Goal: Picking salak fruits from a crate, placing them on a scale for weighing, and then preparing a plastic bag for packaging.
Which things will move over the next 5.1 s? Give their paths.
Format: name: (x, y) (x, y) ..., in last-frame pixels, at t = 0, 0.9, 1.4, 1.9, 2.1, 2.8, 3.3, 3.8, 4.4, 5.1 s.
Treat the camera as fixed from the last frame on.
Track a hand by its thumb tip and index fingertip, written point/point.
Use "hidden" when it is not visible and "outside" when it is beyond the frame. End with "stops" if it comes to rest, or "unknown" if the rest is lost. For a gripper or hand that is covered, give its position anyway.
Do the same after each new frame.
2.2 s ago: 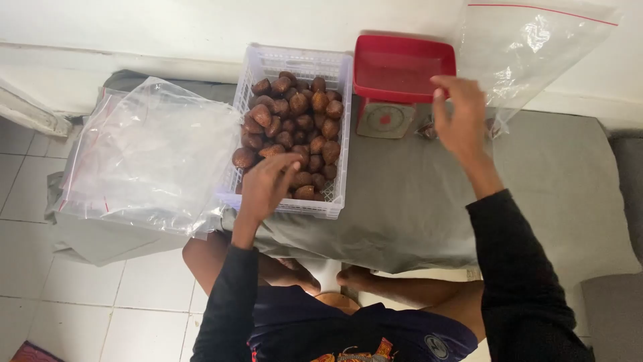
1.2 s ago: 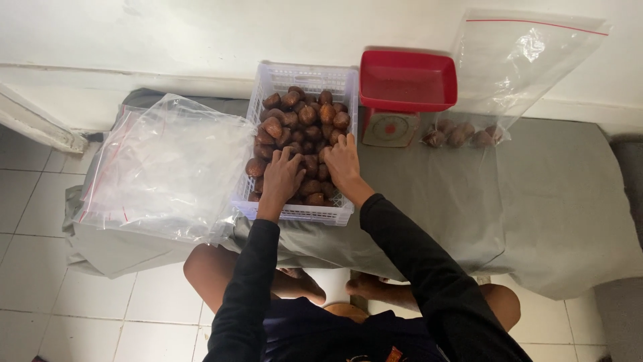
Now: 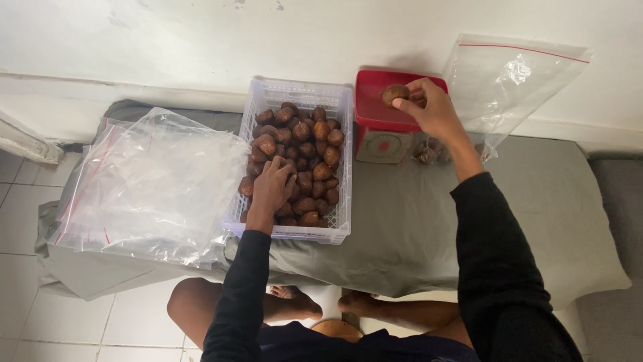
brown salak fruit: (395, 96) (369, 92) stops
brown salak fruit: hidden hidden hidden hidden hidden hidden hidden (385, 119) (404, 94) (395, 95)
left hand: (294, 179)/(291, 177) (295, 177)/(292, 177) (295, 177)/(292, 177) (288, 164)/(289, 164) (277, 162)/(284, 153) (289, 174)/(291, 168) stops
right hand: (393, 100)/(405, 89) (372, 90)/(383, 87) (369, 90)/(382, 85) (359, 102)/(367, 91) (327, 156)/(325, 148) (301, 190)/(300, 170) (305, 186)/(305, 169) (382, 126)/(402, 107) (399, 96)/(417, 91) (390, 96)/(408, 90)

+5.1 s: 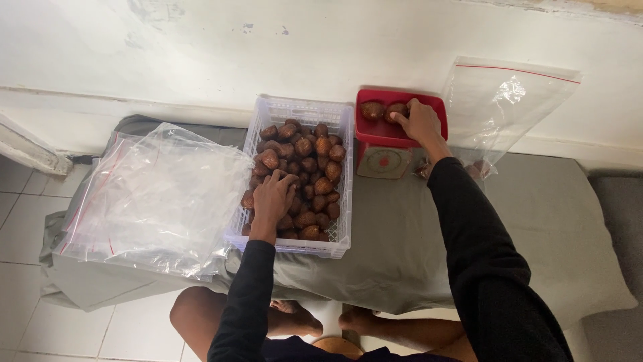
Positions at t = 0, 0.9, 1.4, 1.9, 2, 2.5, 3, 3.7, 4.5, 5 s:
brown salak fruit: hidden hidden hidden (308, 197) (312, 195) (385, 175) (432, 118) (421, 115) stops
left hand: (293, 188)/(295, 181) (274, 183)/(285, 171) (291, 191)/(299, 184) (294, 191)/(298, 186) (294, 191)/(297, 185) (294, 192)/(298, 185) (294, 191)/(297, 185) (294, 192)/(297, 186) (294, 192)/(297, 183) (291, 190)/(290, 185)
right hand: (391, 114)/(408, 108) (317, 189)/(315, 183) (286, 209)/(300, 201) (300, 206)/(308, 191) (307, 200)/(314, 186) (393, 164)/(387, 161) (428, 125)/(441, 115) (428, 125)/(429, 112) (428, 119)/(429, 110) (345, 170)/(345, 162)

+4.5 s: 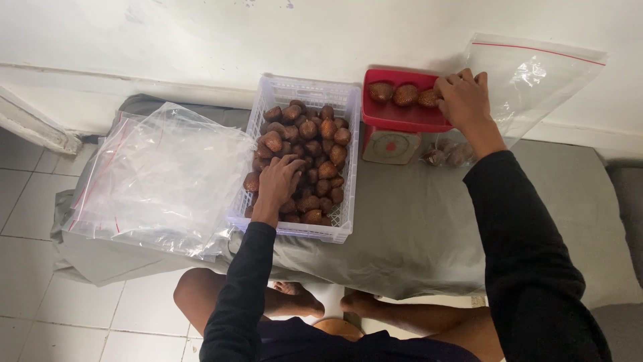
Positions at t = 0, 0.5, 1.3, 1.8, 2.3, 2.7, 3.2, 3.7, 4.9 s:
brown salak fruit: (342, 136) (342, 136) (335, 136) (330, 135) (389, 96) (382, 105) stops
left hand: (299, 174)/(302, 165) (296, 172)/(295, 166) (294, 172)/(296, 167) (293, 172)/(297, 165) (293, 172)/(295, 165) (294, 173)/(293, 164) (295, 174)/(292, 165) (299, 191)/(294, 173) (322, 180)/(316, 166)
right hand: (440, 100)/(442, 91) (351, 153)/(351, 144) (341, 141)/(338, 134) (318, 141)/(328, 133) (385, 106)/(395, 86) (381, 114)/(386, 98) (380, 114)/(381, 101) (390, 96)/(395, 89) (322, 186)/(322, 164)

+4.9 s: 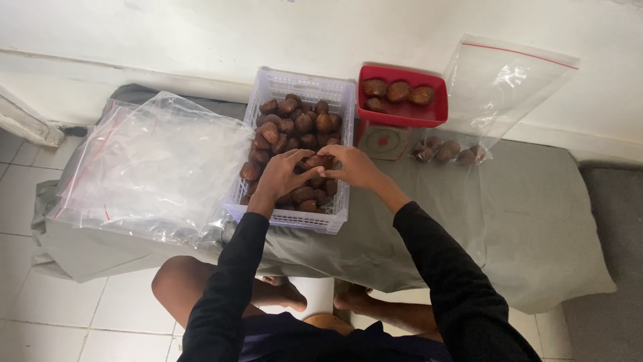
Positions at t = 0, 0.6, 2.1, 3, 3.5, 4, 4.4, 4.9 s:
brown salak fruit: (318, 162) (402, 102) (399, 109) stops
brown salak fruit: hidden hidden (295, 156) (368, 134) (429, 101) (420, 106) stops
left hand: (320, 167)/(313, 154) (292, 166)/(293, 152) (274, 164)/(283, 144) (276, 167)/(284, 144) (276, 164)/(285, 142) (276, 163)/(287, 142) stops
right hand: (319, 174)/(319, 153) (402, 109)/(405, 94) (294, 164)/(297, 147) (368, 148)/(381, 124) (416, 104)/(436, 95) (417, 111)/(421, 95) (419, 112)/(422, 97) (414, 96)/(418, 90)

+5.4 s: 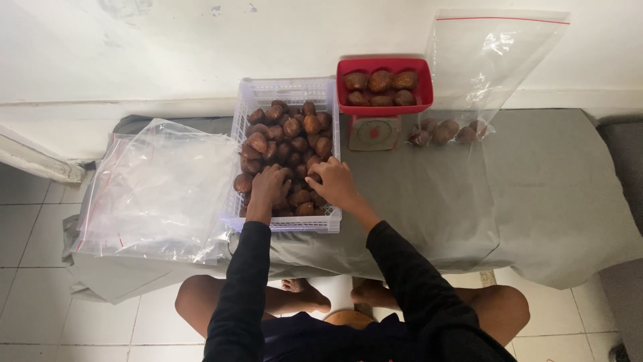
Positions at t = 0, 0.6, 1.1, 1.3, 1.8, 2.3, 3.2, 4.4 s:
clear zip bag with red seal: (161, 191) (161, 191) (161, 191) (161, 191) (161, 191) (161, 191) (245, 145) (330, 189)
left hand: (289, 183)/(287, 176) (290, 185)/(289, 177) (288, 184)/(288, 177) (289, 183)/(288, 177) (287, 168)/(290, 161) (227, 167)/(218, 161) (30, 45)/(112, 112) (312, 88)/(312, 103)
right hand: (309, 178)/(310, 175) (306, 178)/(314, 176) (309, 189)/(313, 179) (310, 193)/(310, 183) (305, 191)/(307, 179) (304, 190)/(308, 180) (405, 149)/(363, 115) (427, 205)/(426, 207)

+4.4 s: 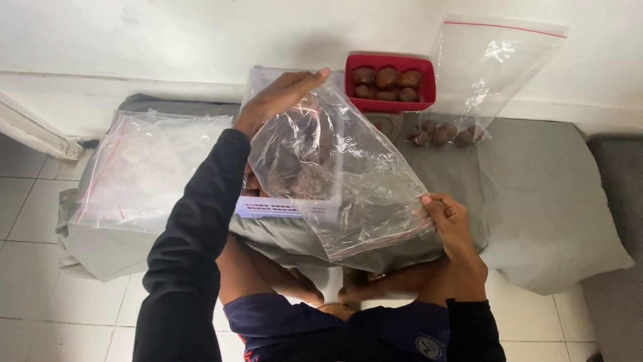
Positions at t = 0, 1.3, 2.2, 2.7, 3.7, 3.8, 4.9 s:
clear zip bag with red seal: (334, 173) (331, 179) (341, 188) (383, 212) (435, 210) (426, 211) (407, 210)
left hand: (326, 73)/(322, 91) (323, 83)/(313, 97) (331, 93)/(335, 66) (403, 286)/(401, 239) (379, 236)/(380, 234) (367, 240)/(373, 236) (362, 206)/(364, 201)
right hand: (424, 197)/(423, 199) (413, 207)/(412, 208) (417, 223)/(419, 209) (485, 222)/(473, 225) (480, 233)/(485, 229) (469, 238)/(474, 233) (455, 238)/(460, 226)

